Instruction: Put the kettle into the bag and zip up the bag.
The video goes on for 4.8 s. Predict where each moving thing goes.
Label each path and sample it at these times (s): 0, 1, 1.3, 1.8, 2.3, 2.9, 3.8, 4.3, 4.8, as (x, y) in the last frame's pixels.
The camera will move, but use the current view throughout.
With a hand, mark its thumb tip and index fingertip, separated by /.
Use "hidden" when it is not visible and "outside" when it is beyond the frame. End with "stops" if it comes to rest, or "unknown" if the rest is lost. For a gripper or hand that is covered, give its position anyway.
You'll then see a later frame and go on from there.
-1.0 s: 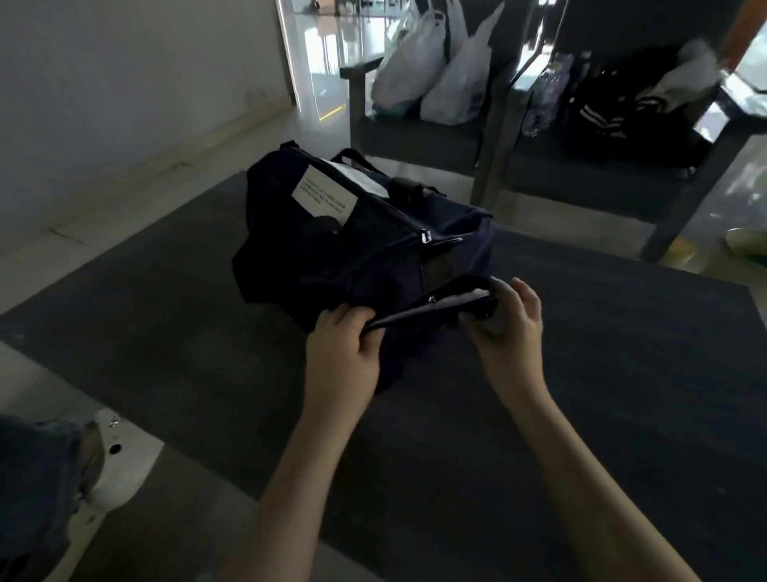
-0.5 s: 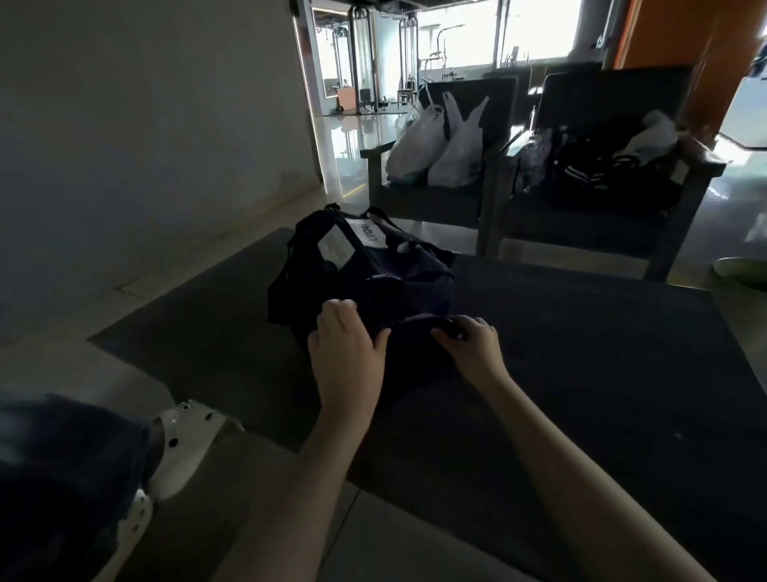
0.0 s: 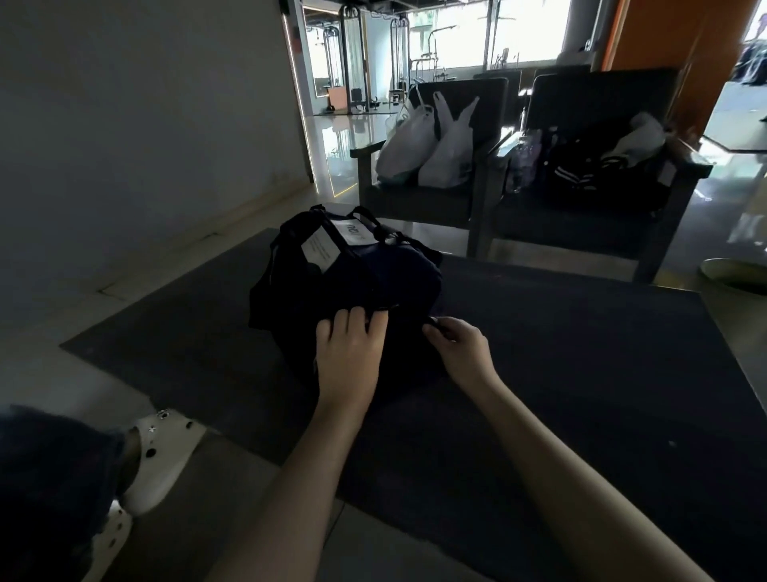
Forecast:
navy duffel bag with white labels: (350, 293) (358, 297) (353, 296) (354, 297) (352, 302) (354, 302) (358, 302) stops
left hand: (361, 333)/(371, 313) (372, 328)/(382, 282) (373, 333)/(372, 275) (376, 323)/(381, 270) (395, 313)/(372, 261) (406, 316)/(409, 309) (398, 305)/(395, 302) (341, 324)/(344, 334) (317, 343)/(318, 360)
right hand: (426, 325)/(424, 324) (448, 374)/(446, 385) (456, 337)/(450, 354) (436, 312)/(430, 316) (423, 308)/(417, 308) (425, 314)/(420, 324) (431, 312)/(431, 303) (398, 332)/(400, 299) (377, 327)/(379, 319)

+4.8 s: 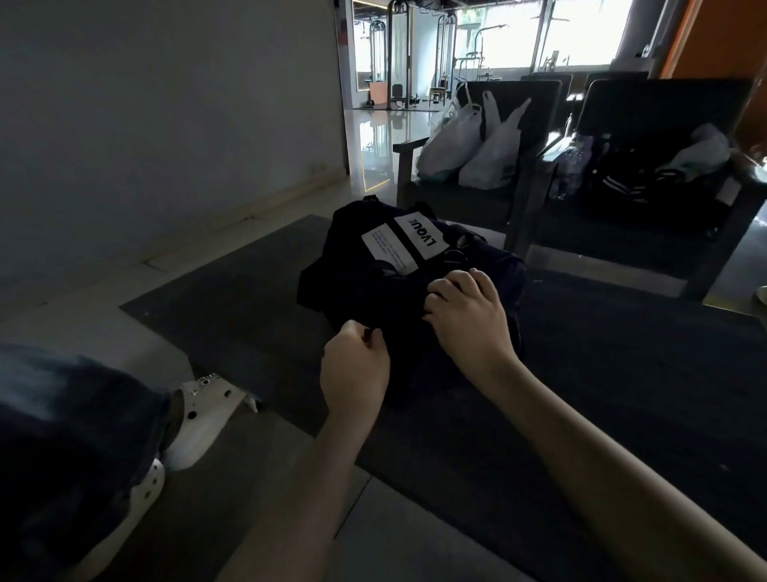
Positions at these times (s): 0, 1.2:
left hand: (371, 325)/(371, 341) (384, 393)/(373, 397)
right hand: (428, 316)/(432, 308) (439, 361)/(417, 299)

